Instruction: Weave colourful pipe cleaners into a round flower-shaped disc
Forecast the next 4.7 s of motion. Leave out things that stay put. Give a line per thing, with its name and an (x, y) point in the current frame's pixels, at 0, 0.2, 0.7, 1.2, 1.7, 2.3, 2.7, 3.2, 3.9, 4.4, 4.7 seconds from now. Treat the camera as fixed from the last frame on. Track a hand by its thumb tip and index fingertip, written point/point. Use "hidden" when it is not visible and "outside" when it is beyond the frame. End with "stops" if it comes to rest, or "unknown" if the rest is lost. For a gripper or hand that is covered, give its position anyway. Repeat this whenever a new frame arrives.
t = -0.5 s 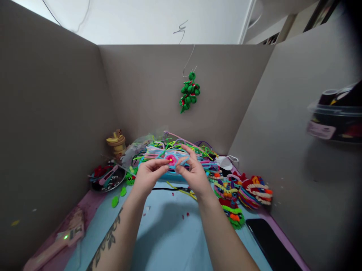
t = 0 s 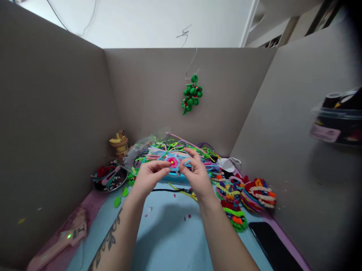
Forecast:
left hand: (171, 170)/(171, 165) (171, 170)/(171, 165) (171, 174)/(171, 170) (175, 167)/(172, 158) (176, 168)/(175, 162) (178, 169)/(176, 162) (178, 169)/(176, 163) (175, 170)/(176, 166) (175, 167)/(173, 162) (177, 169)/(176, 165) (178, 170)/(179, 166)
right hand: (178, 165)/(179, 168) (181, 163)/(181, 163) (180, 164)/(180, 167) (184, 159)/(183, 163) (180, 160)/(180, 164) (185, 162)/(188, 162) (183, 162)/(181, 161) (178, 164)/(179, 170) (180, 166)/(178, 164) (180, 163)/(182, 166) (181, 161)/(186, 169)

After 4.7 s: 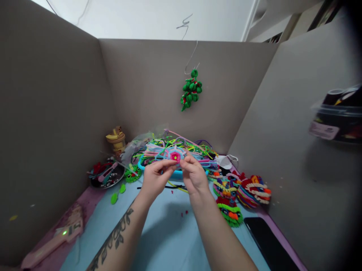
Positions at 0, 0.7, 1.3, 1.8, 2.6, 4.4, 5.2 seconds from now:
pink and light blue woven pipe cleaner flower disc: (175, 157) (173, 158) (173, 156) (176, 158) (173, 155) (182, 191) (156, 181)
left hand: (176, 167)/(177, 163) (172, 167)/(175, 164) (171, 166)/(174, 164) (169, 165)/(172, 159) (171, 161)/(169, 169) (179, 197)/(176, 203) (155, 186)/(155, 193)

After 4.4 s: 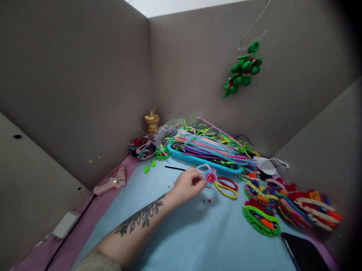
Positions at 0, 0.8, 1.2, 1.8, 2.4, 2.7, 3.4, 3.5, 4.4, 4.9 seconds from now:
pink and light blue woven pipe cleaner flower disc: (210, 177) (184, 162) (184, 163) (180, 162) (182, 163) (187, 165) (192, 167) stops
pale lilac pipe cleaner: hidden hidden hidden hidden (168, 77) (200, 131) (237, 195) (238, 196) (236, 199) (235, 198)
left hand: (205, 182)/(202, 186) (183, 166)/(181, 172) (182, 165)/(176, 168) (180, 164)/(175, 167) (178, 162)/(179, 162) (183, 165)/(183, 162) (194, 172)/(190, 168) (194, 173)/(191, 168) (193, 176)/(193, 171) (192, 178)/(196, 177)

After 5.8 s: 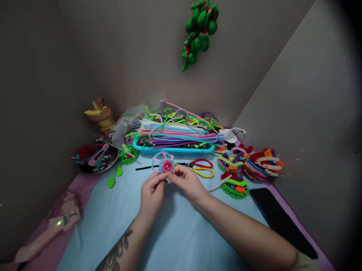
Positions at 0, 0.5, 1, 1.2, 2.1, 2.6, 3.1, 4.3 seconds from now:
left hand: (165, 179)/(172, 174) (165, 181)/(171, 172) (167, 180)/(170, 168) (167, 180)/(171, 169) (170, 182)/(173, 166) (171, 180)/(169, 165) (167, 174)/(164, 163) (166, 174)/(165, 165)
right hand: (168, 175)/(172, 177) (169, 174)/(172, 178) (169, 174)/(172, 177) (170, 173)/(173, 175) (173, 173)/(174, 169) (174, 173)/(174, 168) (171, 176)/(170, 179) (177, 169)/(174, 169)

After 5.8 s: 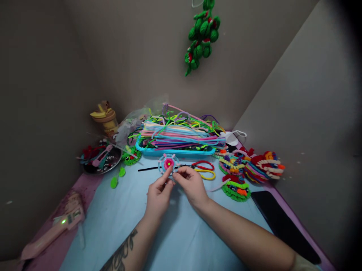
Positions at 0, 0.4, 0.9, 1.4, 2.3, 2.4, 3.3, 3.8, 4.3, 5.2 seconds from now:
pink and light blue woven pipe cleaner flower disc: (169, 164) (171, 165) (168, 170) (168, 170) (167, 170) (168, 171) (171, 169) (170, 170) (170, 169) (153, 162)
pale lilac pipe cleaner: (215, 190) (217, 189) (213, 185) (214, 185) (217, 184) (217, 184) (221, 181) (222, 182) (225, 183) (190, 171)
left hand: (173, 180)/(170, 167) (174, 178)/(172, 167) (174, 176)/(164, 165) (175, 178)/(161, 163) (172, 176)/(157, 161) (173, 177)/(158, 161) (173, 177)/(173, 173) (173, 179)/(172, 176) (172, 177)/(170, 170) (153, 167)/(148, 159)
right hand: (174, 174)/(176, 174) (176, 174)/(176, 177) (176, 180)/(172, 183) (176, 180)/(172, 183) (177, 177)/(175, 180) (177, 177)/(175, 180) (178, 175)/(176, 177) (178, 175)/(176, 176) (178, 174)/(176, 176) (199, 170)/(197, 173)

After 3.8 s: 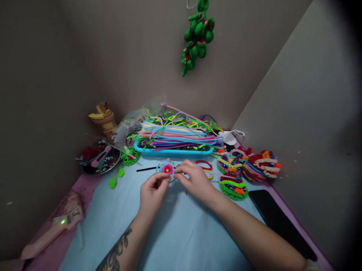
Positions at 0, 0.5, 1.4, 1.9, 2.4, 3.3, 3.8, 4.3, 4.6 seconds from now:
pink and light blue woven pipe cleaner flower disc: (167, 170) (167, 169) (150, 162) (153, 163) (169, 172) (165, 168) stops
pale lilac pipe cleaner: (218, 181) (220, 182) (187, 171) (188, 150) (182, 144) (169, 145) (155, 216) (170, 216) (164, 221)
left hand: (170, 178)/(169, 176) (168, 177)/(167, 169) (150, 167)/(146, 159) (153, 168)/(150, 161) (168, 178)/(167, 171) (162, 172)/(160, 165) (163, 173)/(161, 166) (166, 175)/(164, 169) (168, 177)/(165, 169)
right hand: (175, 174)/(173, 176) (175, 174)/(173, 175) (196, 169)/(194, 172) (195, 158)/(197, 161) (190, 158)/(191, 161) (172, 183)/(166, 182) outside/(157, 270) (177, 172)/(174, 172) (176, 173)/(173, 173)

